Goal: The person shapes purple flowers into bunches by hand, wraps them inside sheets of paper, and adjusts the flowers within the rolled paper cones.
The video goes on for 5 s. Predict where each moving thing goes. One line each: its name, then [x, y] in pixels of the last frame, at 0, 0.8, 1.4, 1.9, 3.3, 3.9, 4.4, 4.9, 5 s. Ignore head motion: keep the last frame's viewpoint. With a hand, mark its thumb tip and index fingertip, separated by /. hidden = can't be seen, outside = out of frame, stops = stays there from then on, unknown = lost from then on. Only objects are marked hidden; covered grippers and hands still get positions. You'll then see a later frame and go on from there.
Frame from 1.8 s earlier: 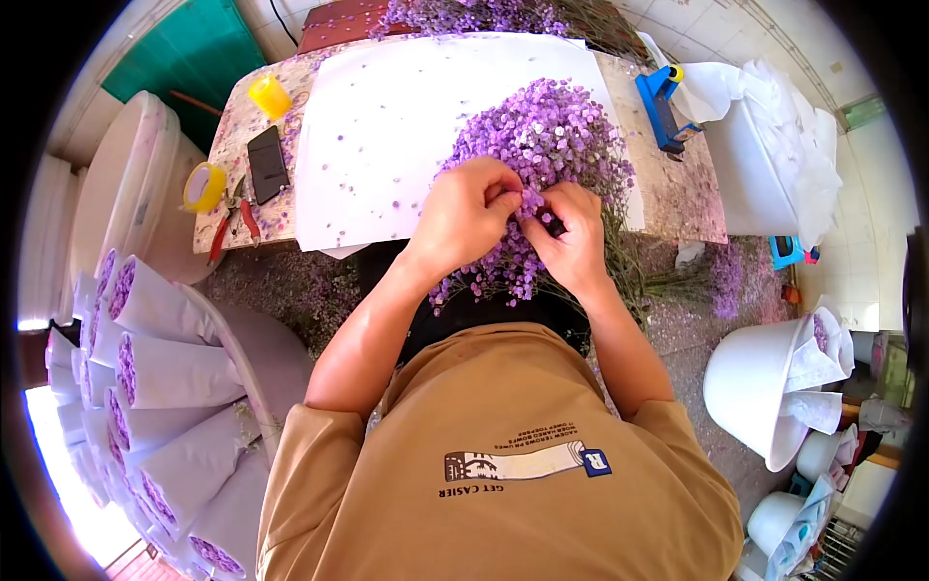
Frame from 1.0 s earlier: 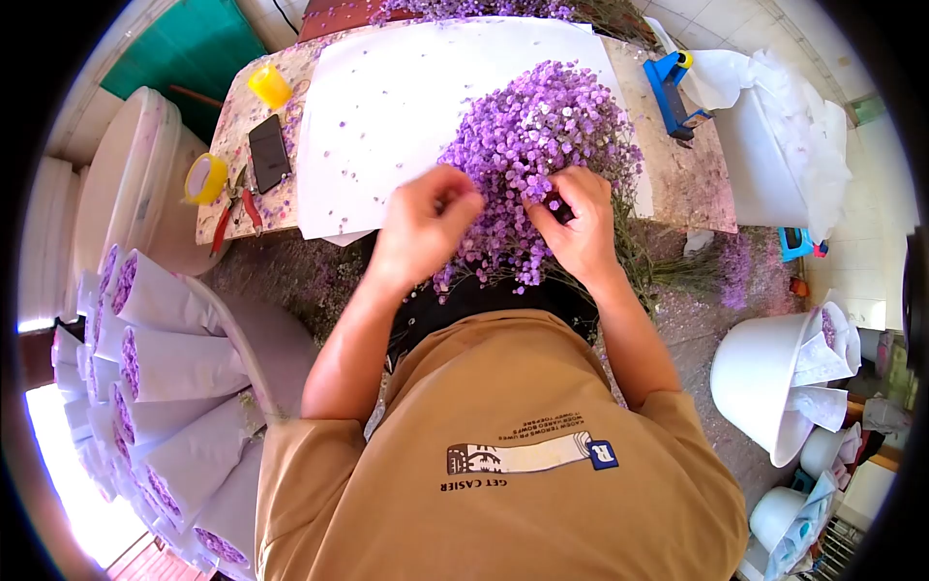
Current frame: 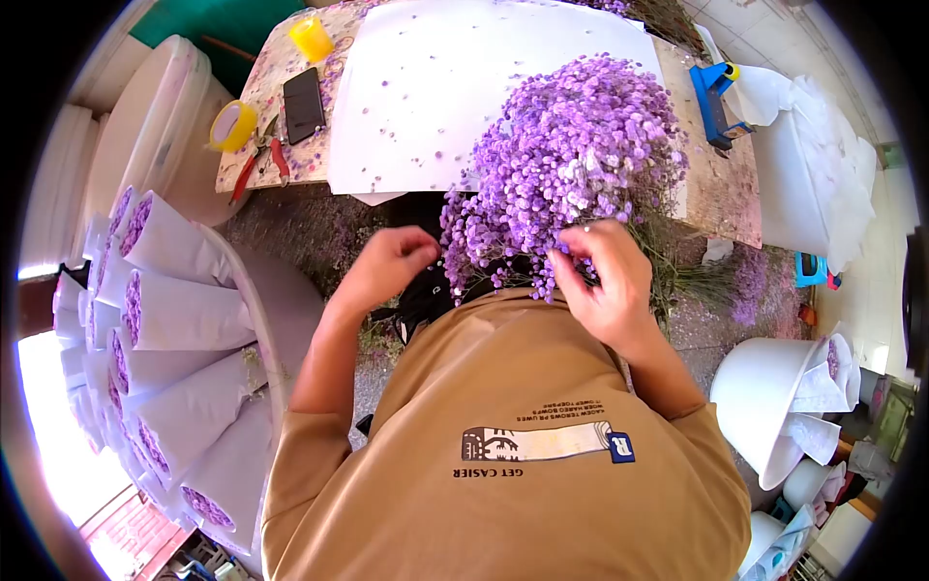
large bunch of purple flowers: [573, 167] [563, 171] [568, 166] [564, 163] [567, 157] [558, 159] stops
left hand: [434, 245]/[435, 247] [458, 279]/[454, 272] [459, 240]/[457, 237] [437, 228]/[446, 235] [479, 231]/[475, 220] [461, 193]/[466, 198] [476, 216]/[483, 214] [455, 220]/[450, 207] [459, 218]/[452, 206]
right hand: [556, 252]/[566, 241] [487, 277]/[484, 268] [494, 272]/[488, 261] [517, 228]/[521, 221] [530, 224]/[531, 217] [537, 220]/[542, 212] stops

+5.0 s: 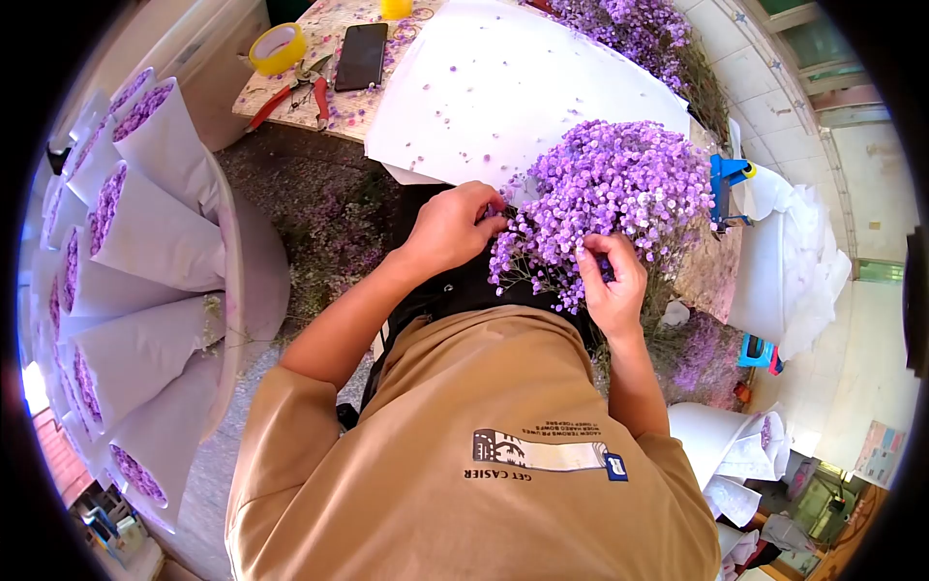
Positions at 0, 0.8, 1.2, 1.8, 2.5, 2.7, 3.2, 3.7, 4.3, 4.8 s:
large bunch of purple flowers: [610, 202] [611, 201] [619, 199] [629, 195] [627, 197] [625, 197] [627, 195] [627, 196] [630, 194] [627, 216]
left hand: [500, 226]/[495, 211] [545, 197]/[546, 191] [561, 202]/[557, 194] [559, 257]/[558, 250] [566, 194]/[566, 194] [547, 167]/[552, 176] [561, 172]/[563, 176] [564, 184]/[562, 184] [568, 218]/[566, 212] [554, 180]/[555, 208]
right hand: [586, 251]/[590, 244] [585, 255]/[584, 241] [595, 251]/[602, 216] [591, 262]/[595, 233] [594, 258]/[600, 236] [599, 257]/[604, 235] [600, 256]/[605, 236] [602, 254]/[607, 236] [603, 255]/[609, 235] [667, 270]/[678, 257]

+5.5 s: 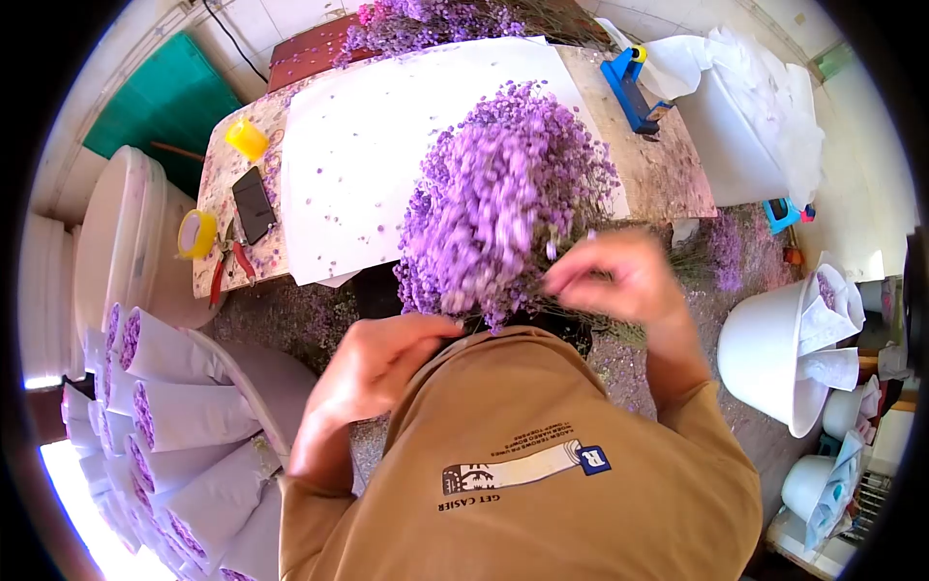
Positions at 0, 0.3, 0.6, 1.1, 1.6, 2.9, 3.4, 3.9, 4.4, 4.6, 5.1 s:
large bunch of purple flowers: [501, 203] [501, 203] [493, 212] [593, 268] [652, 199] [481, 145] [481, 145] [488, 131] [498, 126] [518, 127] [489, 129]
left hand: [430, 340]/[453, 325] [409, 379]/[397, 351] [477, 331]/[460, 285] [557, 351]/[551, 271] [608, 310]/[609, 220] [601, 203]/[616, 201] [635, 206]/[652, 195] [658, 155]/[653, 153] [661, 140]/[657, 141] [666, 162]/[666, 164] [648, 160]/[644, 160]
right hand: [567, 293]/[555, 276] [620, 99]/[603, 112] [517, 149]/[507, 145] [638, 313]/[655, 229] [705, 244]/[729, 192] [634, 205]/[625, 209] [663, 177]/[655, 177] [674, 190]/[697, 176] [686, 197]/[704, 183] [695, 190]/[716, 179] [665, 158]/[683, 158]

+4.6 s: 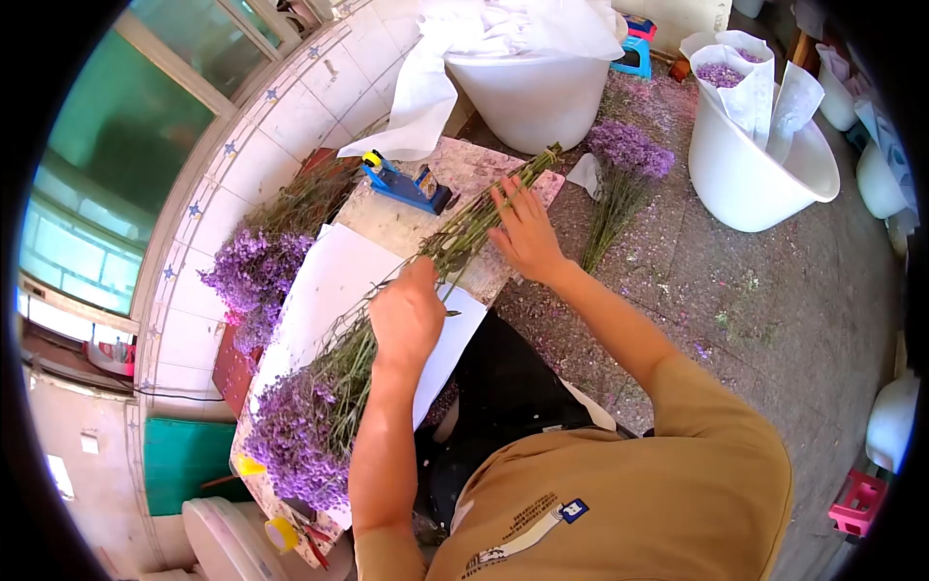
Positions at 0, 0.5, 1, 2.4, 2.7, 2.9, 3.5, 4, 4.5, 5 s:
large bunch of purple flowers: [356, 341] [353, 345] [359, 347] [324, 395] [300, 399] [283, 402] [294, 450] [320, 464] [337, 435] [365, 355]
left hand: [425, 278]/[428, 278] [416, 291]/[415, 294] [455, 271]/[448, 271] unknown
right hand: [495, 227]/[498, 194] [468, 213]/[485, 186] stops

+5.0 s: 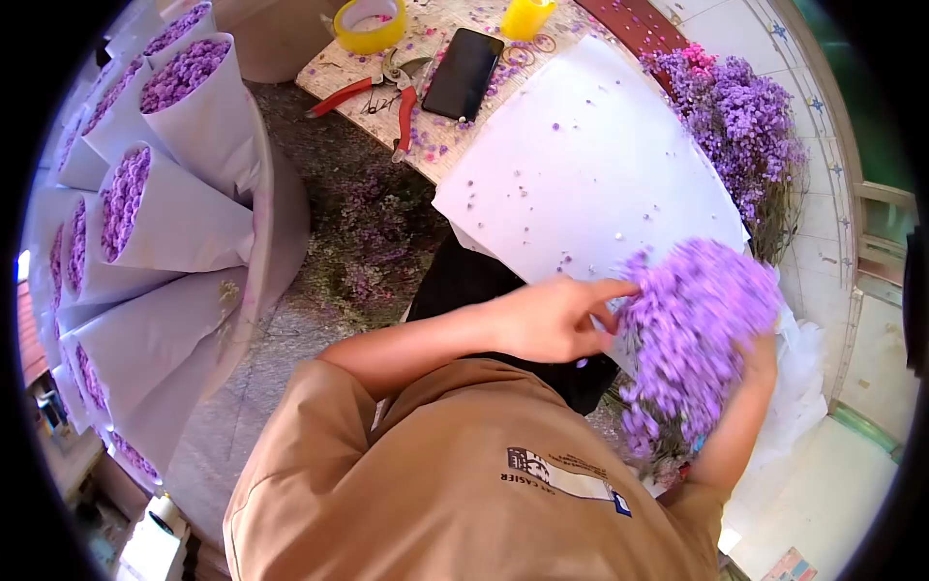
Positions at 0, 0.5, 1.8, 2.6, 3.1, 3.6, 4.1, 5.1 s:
large bunch of purple flowers: [694, 334] [695, 434] [761, 500] [612, 261] [574, 240] [576, 240] [623, 299] [764, 400]
white wrapping paper sheet: [588, 182] [583, 206] [630, 202] [594, 223] [601, 230] [608, 225] [580, 259] [585, 252]
left hand: [599, 334]/[622, 283] [426, 219]/[441, 196] [675, 354]/[688, 348] [559, 341]/[572, 324] [551, 341]/[547, 331] [548, 335]/[547, 326] [573, 279]/[579, 262] [576, 233]/[660, 197]
right hand: [709, 331]/[726, 292] [683, 432]/[699, 420] [758, 466]/[762, 463] [598, 258]/[639, 185] [571, 255]/[596, 168] [569, 242]/[593, 161] [566, 252]/[560, 222] [630, 265]/[660, 190]

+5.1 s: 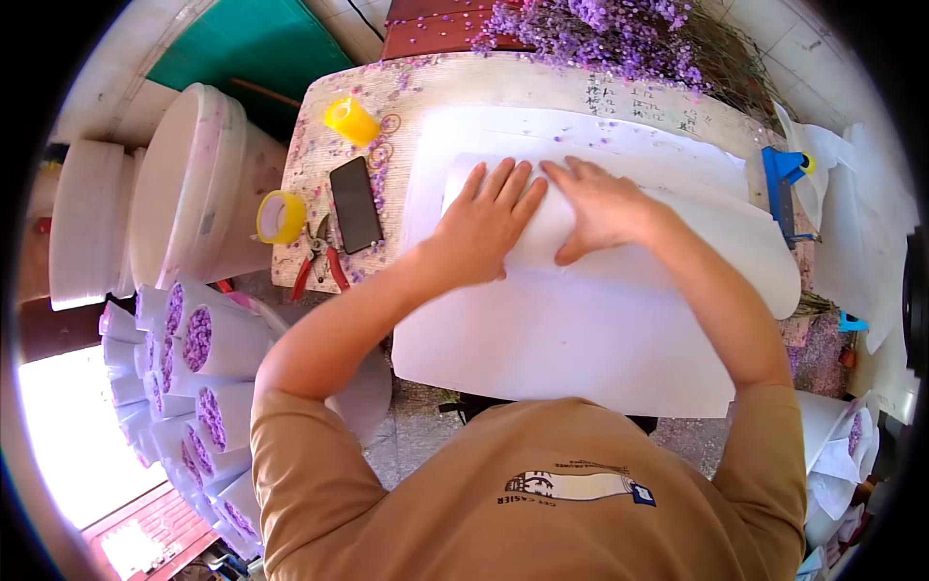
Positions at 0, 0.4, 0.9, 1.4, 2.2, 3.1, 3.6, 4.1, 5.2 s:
large bunch of purple flowers: [816, 305] [797, 298] [814, 268] [813, 258] [831, 300] hidden hidden [822, 306] [802, 346]
white wrapping paper sheet: [602, 232] [598, 262] [611, 218] [632, 194] [647, 221] [611, 294] [625, 297] [626, 293] [607, 300]
left hand: [499, 270]/[540, 180] [497, 272]/[540, 211] [508, 234]/[528, 189] [519, 195]/[557, 151] [532, 222]/[554, 169] [594, 331]/[603, 272] [605, 322]/[606, 259] [603, 322]/[599, 261] [603, 331]/[593, 268]
right hand: [572, 258]/[552, 164] [586, 288]/[559, 218] [606, 234]/[570, 204] [620, 224]/[607, 151] [630, 246]/[613, 183] [636, 318]/[608, 238] [643, 380]/[649, 344] [712, 316]/[724, 276] [723, 311]/[729, 286]

